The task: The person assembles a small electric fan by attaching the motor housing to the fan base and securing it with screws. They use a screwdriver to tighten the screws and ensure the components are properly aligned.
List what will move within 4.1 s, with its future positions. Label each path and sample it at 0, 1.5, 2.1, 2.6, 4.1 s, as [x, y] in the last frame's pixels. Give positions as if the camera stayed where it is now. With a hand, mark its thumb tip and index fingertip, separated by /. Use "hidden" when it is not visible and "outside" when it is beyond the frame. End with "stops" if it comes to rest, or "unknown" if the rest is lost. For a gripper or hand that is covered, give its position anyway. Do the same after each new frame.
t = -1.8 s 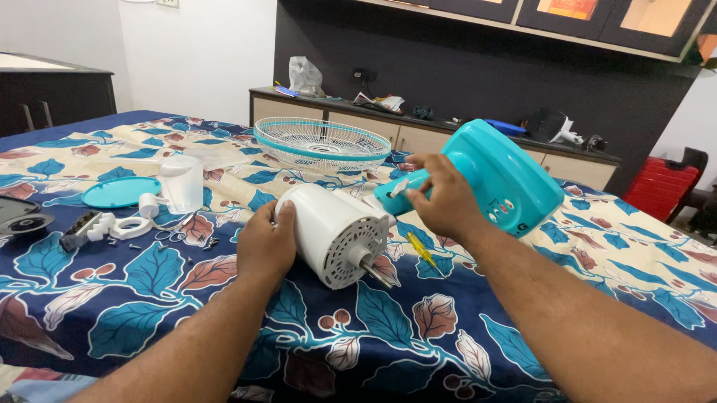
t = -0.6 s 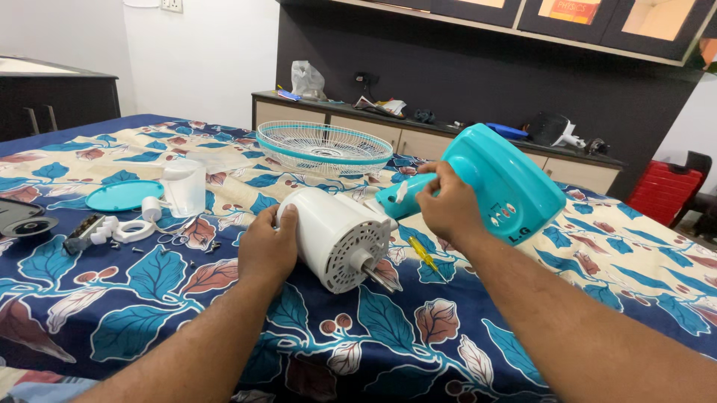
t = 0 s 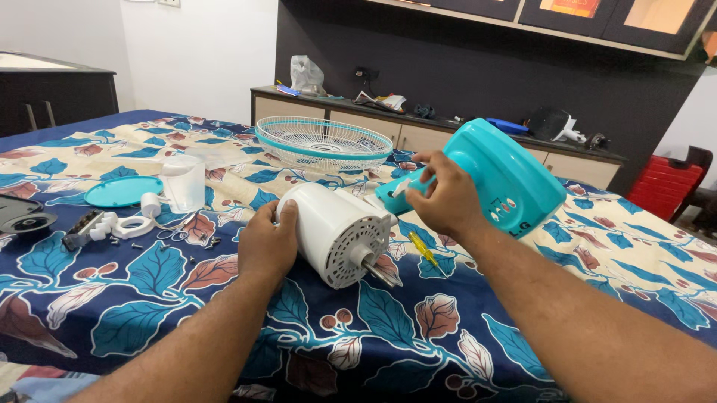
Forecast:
right hand: [410, 193]/[416, 162] [392, 207]/[406, 186] [423, 205]/[423, 179] [426, 204]/[438, 186] [421, 194]/[436, 177]

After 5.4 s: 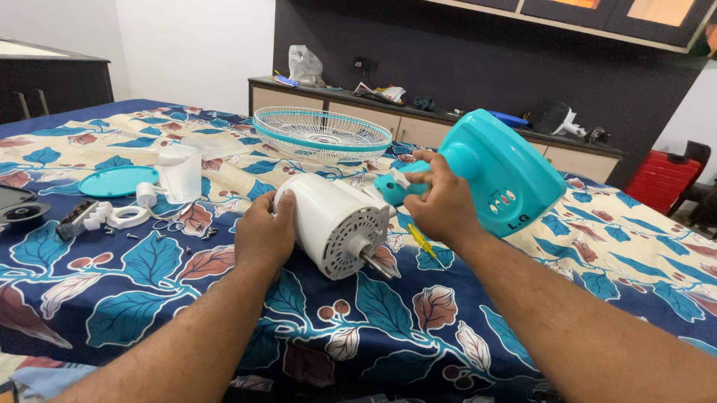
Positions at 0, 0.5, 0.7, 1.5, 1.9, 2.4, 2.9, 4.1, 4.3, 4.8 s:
small white wing knob: [400, 178] [400, 179] [401, 178] [400, 179] [405, 174] [401, 178] [401, 179] [402, 175] [402, 177] [407, 159]
left hand: [288, 192]/[278, 196] [287, 192]/[278, 196] [288, 191]/[279, 195] [288, 192]/[278, 195] [289, 192]/[277, 195] [287, 190]/[278, 195] [288, 192]/[278, 197] [288, 191]/[277, 195] [289, 192]/[278, 196] [331, 246]/[271, 177]
right hand: [413, 198]/[417, 160] [420, 176]/[438, 168] [413, 186]/[429, 161] [406, 193]/[410, 163] [401, 176]/[403, 172] [404, 187]/[409, 182] [409, 199]/[411, 159] [395, 183]/[408, 172] [389, 192]/[414, 168] [520, 183]/[577, 174]

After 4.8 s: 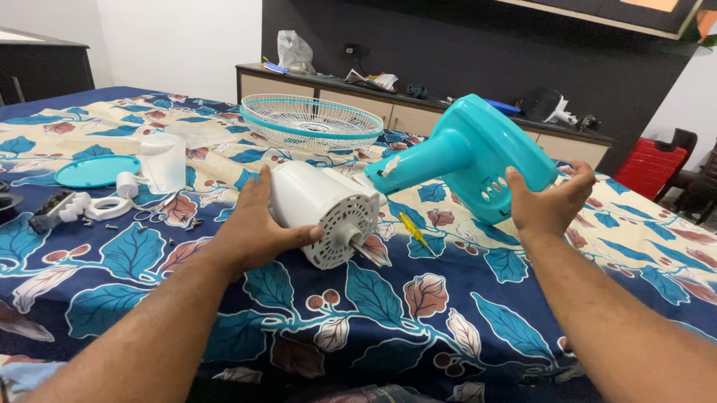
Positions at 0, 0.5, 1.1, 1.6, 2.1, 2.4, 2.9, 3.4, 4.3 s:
white fan motor housing: [323, 210] [341, 202] [348, 164] [344, 170] [344, 169] [342, 175] stops
turquoise fan base with neck: [482, 157] [497, 158] [500, 157] [497, 161] [503, 160] [505, 173] stops
left hand: [324, 238]/[262, 167] [323, 242]/[295, 153] [319, 185]/[328, 130] [315, 190]/[320, 143] [316, 186]/[317, 159] [314, 192]/[300, 159] [332, 232]/[325, 207] [319, 248]/[313, 230] [181, 240]/[176, 237]
right hand: [515, 172]/[573, 163] [516, 189]/[540, 183] [521, 186]/[557, 181] [519, 189]/[560, 189] [515, 195]/[573, 191] [533, 193]/[593, 175] [384, 225]/[391, 211] [335, 255]/[343, 251] [346, 251]/[353, 250]

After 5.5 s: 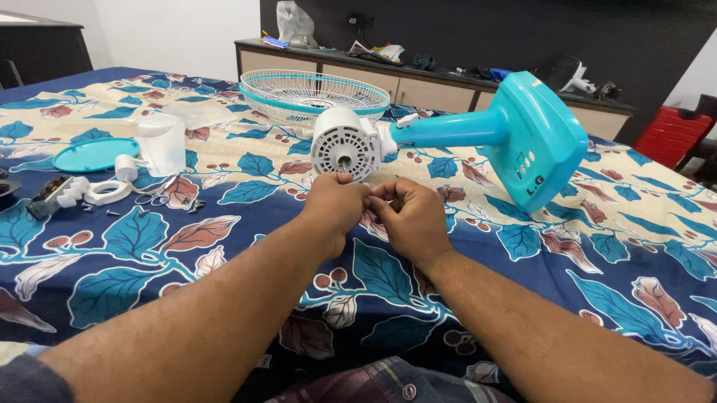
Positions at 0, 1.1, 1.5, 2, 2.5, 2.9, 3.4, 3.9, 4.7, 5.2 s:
white fan motor housing: [344, 143] [344, 139] [345, 135] [316, 143] [312, 150] [310, 155] [322, 143] [321, 140] [315, 133] [313, 147]
turquoise fan base with neck: [521, 135] [521, 135] [508, 142] [510, 148] [515, 141] [516, 128] [513, 130] [510, 128] [508, 124] [499, 126]
small white wing knob: [407, 120] [407, 120] [407, 120] [407, 120] [407, 120] [407, 120] [407, 120] [399, 85] stops
yellow screwdriver: hidden [441, 193] [442, 195] [448, 197] [453, 199] stops
left hand: [368, 189]/[357, 179] [346, 151]/[350, 155] [346, 125]/[347, 137] [286, 137]/[311, 151] [343, 146]/[360, 177] [358, 131]/[376, 129] [366, 123]/[381, 132] [372, 128]/[387, 129] [368, 125]/[380, 132] [397, 137]/[400, 162]
right hand: [368, 199]/[372, 197] [448, 207]/[440, 202] [449, 196]/[451, 190] [427, 210]/[429, 193] [419, 177]/[424, 154] [414, 173]/[403, 119] [407, 155]/[406, 119] [400, 119]/[401, 109] [400, 156]/[393, 107] [397, 157]/[390, 120]

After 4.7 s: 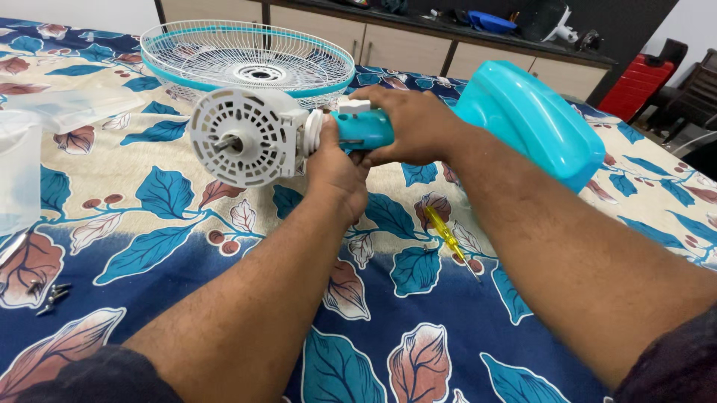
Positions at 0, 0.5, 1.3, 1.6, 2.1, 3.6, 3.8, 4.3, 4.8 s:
white fan motor housing: [247, 138] [245, 159] [260, 143] [258, 119] [282, 97] [259, 148] [254, 171] [263, 194] [261, 196]
turquoise fan base with neck: [515, 127] [504, 127] [523, 136] [524, 141] [546, 138] [574, 154] [576, 166] [571, 156] [545, 148]
small white wing knob: [353, 105] [353, 105] [353, 105] [353, 105] [353, 105] [415, 139] [414, 167] [427, 210] [399, 175]
left hand: [322, 120]/[342, 124] [362, 142]/[369, 169] [222, 98]/[267, 129] [220, 78]/[276, 99] [209, 50]/[289, 53] [152, 159]/[269, 129] [134, 197]/[258, 159] [166, 228]/[268, 183] [167, 229]/[262, 179]
right hand: [368, 167]/[355, 97] [365, 167]/[353, 113] [370, 167]/[361, 114] [376, 157]/[373, 114] [388, 122]/[393, 77] [400, 131]/[410, 114] [397, 145]/[426, 163] [448, 139]/[463, 154] [419, 137]/[408, 154]

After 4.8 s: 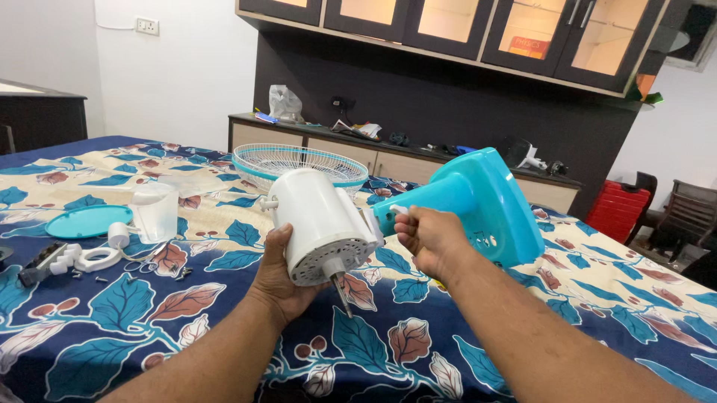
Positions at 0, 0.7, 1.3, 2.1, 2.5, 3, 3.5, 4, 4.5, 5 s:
white fan motor housing: [323, 225] [320, 211] [322, 209] [327, 208] [322, 215] [317, 218] [316, 220] [319, 221] [318, 219] [321, 193]
turquoise fan base with neck: [482, 205] [475, 197] [474, 202] [479, 206] [476, 204] [476, 201] [474, 198] [474, 200] [471, 197] [469, 193]
small white wing knob: [400, 210] [394, 196] [407, 202] [414, 202] [408, 211] [397, 211] [396, 208] [400, 210] [394, 206] [396, 200]
left hand: [287, 226]/[323, 217] [285, 215]/[319, 203] [291, 216]/[324, 205] [296, 217]/[327, 206] [289, 223]/[321, 211] [283, 225]/[316, 214] [281, 224]/[315, 214] [284, 224]/[320, 216] [283, 222]/[317, 213] [286, 188]/[325, 188]
right hand: [414, 201]/[408, 212] [394, 185]/[401, 194] [402, 197]/[421, 207] [413, 202]/[424, 211] [425, 193]/[425, 217] [377, 228]/[400, 204] [417, 187]/[419, 214] [414, 194]/[400, 210] [401, 195]/[404, 197] [394, 184]/[402, 179]

